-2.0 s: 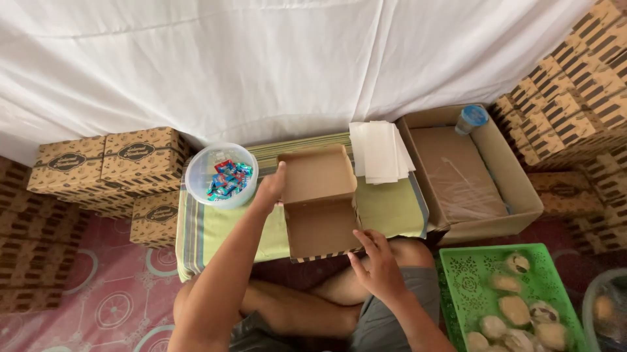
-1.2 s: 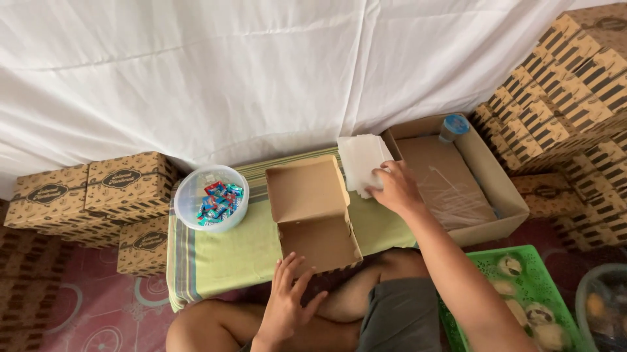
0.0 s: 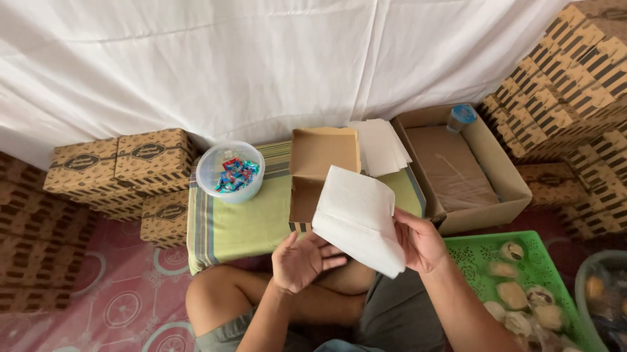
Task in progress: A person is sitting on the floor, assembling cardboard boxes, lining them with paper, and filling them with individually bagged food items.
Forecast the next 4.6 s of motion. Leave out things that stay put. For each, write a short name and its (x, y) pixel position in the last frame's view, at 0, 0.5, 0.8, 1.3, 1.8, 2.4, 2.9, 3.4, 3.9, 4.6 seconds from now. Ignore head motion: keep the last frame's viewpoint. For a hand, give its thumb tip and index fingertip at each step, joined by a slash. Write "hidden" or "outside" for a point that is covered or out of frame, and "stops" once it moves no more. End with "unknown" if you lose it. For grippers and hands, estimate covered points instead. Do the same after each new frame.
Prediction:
white paper liner sheet: (358, 219) (352, 250) (348, 249) (353, 258) (349, 260) (352, 253) (342, 218) (329, 193) (333, 180) (328, 200)
left hand: (295, 232)/(336, 227) (325, 282)/(322, 245) (321, 275)/(322, 253) (329, 294)/(324, 272) (322, 269)/(325, 265) (320, 265)/(324, 268) (315, 226)/(296, 206) (330, 238)/(317, 211) (335, 222)/(308, 194) (298, 197)/(297, 178)
right hand: (397, 214)/(381, 212) (398, 238)/(379, 223) (398, 245)/(379, 231) (396, 243)/(380, 234) (376, 238)/(377, 228) (392, 222)/(379, 227) (369, 196)/(372, 200) (347, 182)/(346, 180) (360, 183)/(360, 180) (349, 185)/(350, 177)

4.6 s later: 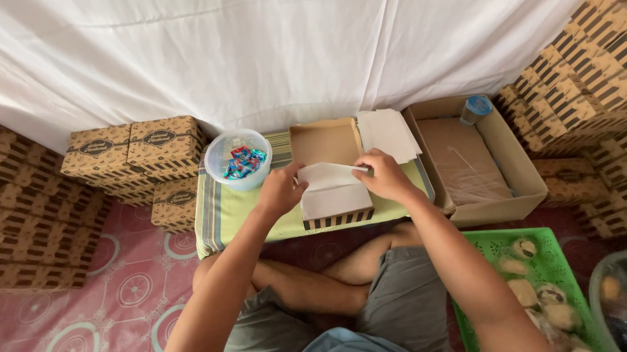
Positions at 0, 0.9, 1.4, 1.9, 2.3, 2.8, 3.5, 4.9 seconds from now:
left hand: (304, 187)/(303, 168) (308, 173)/(312, 166) (307, 179)/(317, 163) (337, 182)/(341, 145) (345, 184)/(349, 148) (339, 188)/(348, 146) (311, 184)/(333, 149) (317, 233)/(314, 229)
right hand: (355, 175)/(356, 168) (352, 173)/(351, 167) (348, 168)/(345, 159) (312, 242)/(330, 217) (321, 244)/(329, 221) (324, 242)/(332, 218) (329, 239)/(337, 220) (351, 224)/(351, 224)

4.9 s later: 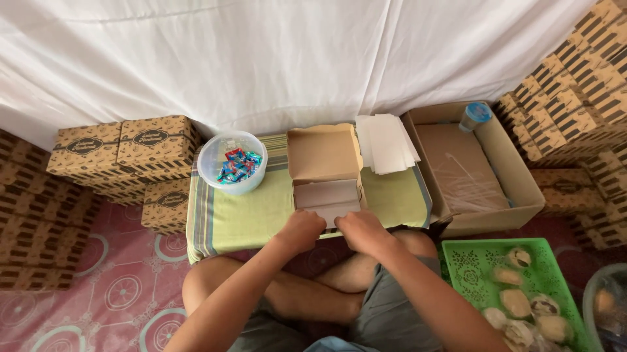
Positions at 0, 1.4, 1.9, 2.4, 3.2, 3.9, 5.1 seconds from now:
clear water cup with blue lid: (474, 116) (474, 116) (473, 116) (470, 139) (373, 208) (323, 205) (307, 221)
left hand: (314, 237)/(311, 233) (304, 257)/(278, 232) unknown
right hand: (349, 229)/(348, 229) (469, 147)/(485, 128) (461, 125)/(477, 114) (485, 134)/(490, 133) (382, 196)/(357, 189) (321, 209)/(326, 183) (307, 216)/(309, 199)

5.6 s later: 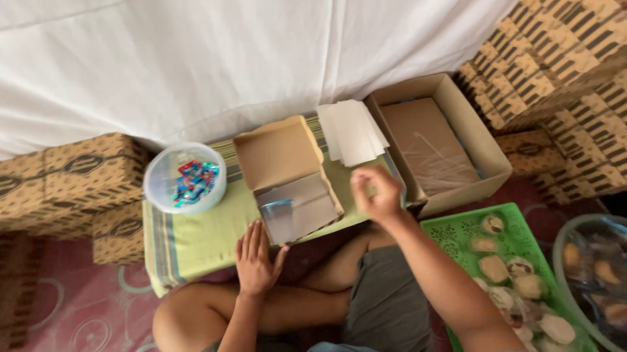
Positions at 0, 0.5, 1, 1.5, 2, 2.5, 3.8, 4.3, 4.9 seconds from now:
thin clear plastic straw: hidden hidden (418, 151) (403, 147) (298, 188) (277, 190) hidden hidden hidden
round pastry in clear bag: hidden hidden hidden hidden hidden hidden (593, 253) (578, 252) (453, 233)
right hand: (357, 176)/(354, 177) (438, 158)/(434, 152) (442, 156)/(430, 152) (408, 159)/(395, 151) (309, 186)/(313, 191) (289, 187)/(295, 195) (446, 204)/(447, 194) (554, 252)/(568, 257) (465, 251)/(463, 244)

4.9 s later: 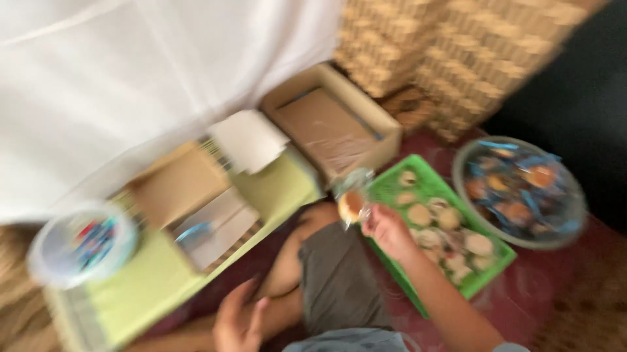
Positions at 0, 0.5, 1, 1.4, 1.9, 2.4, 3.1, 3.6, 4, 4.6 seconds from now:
round pastry in clear bag: (352, 202) (238, 308) (236, 305) (224, 311) (236, 317) (238, 314) (241, 312) (246, 300) (246, 299) (241, 318)
left hand: (266, 305)/(253, 284) (248, 310)/(246, 297) (251, 311)/(247, 291) (229, 318)/(234, 297) (239, 322)/(244, 308) (233, 317)/(229, 311) (225, 317)/(229, 317) (244, 318)/(248, 310) (242, 322)/(242, 311) (222, 319)/(225, 317)
right hand: (375, 213)/(372, 207) (280, 284)/(278, 287) (268, 291)/(264, 274) (264, 334)/(256, 297) (268, 293)/(260, 284) (273, 281)/(269, 275) (280, 265)/(279, 261) (276, 254)/(272, 257) (279, 252)/(275, 253) (269, 265)/(269, 266)

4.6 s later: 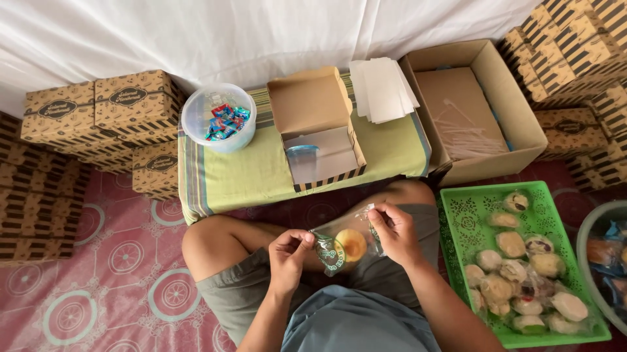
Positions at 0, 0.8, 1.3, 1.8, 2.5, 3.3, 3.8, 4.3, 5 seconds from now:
round pastry in clear bag: (348, 244) (334, 232) (341, 252) (329, 233) (330, 240) (337, 236) (349, 211) (348, 194) (335, 159)
left hand: (310, 238)/(312, 238) (295, 236)/(296, 237) (337, 259)/(338, 245) (324, 243)/(324, 226) (301, 225)/(304, 225) (306, 227)/(308, 227) (318, 201)/(320, 203) (315, 182)/(318, 186) (309, 155)/(310, 153)
right hand: (370, 216)/(368, 216) (367, 227)/(361, 217) (357, 227)/(357, 212) (356, 239)/(350, 228) (359, 231)/(363, 222) (362, 214)/(364, 216) (375, 187)/(374, 188) (373, 164)/(368, 170) (342, 151)/(349, 129)

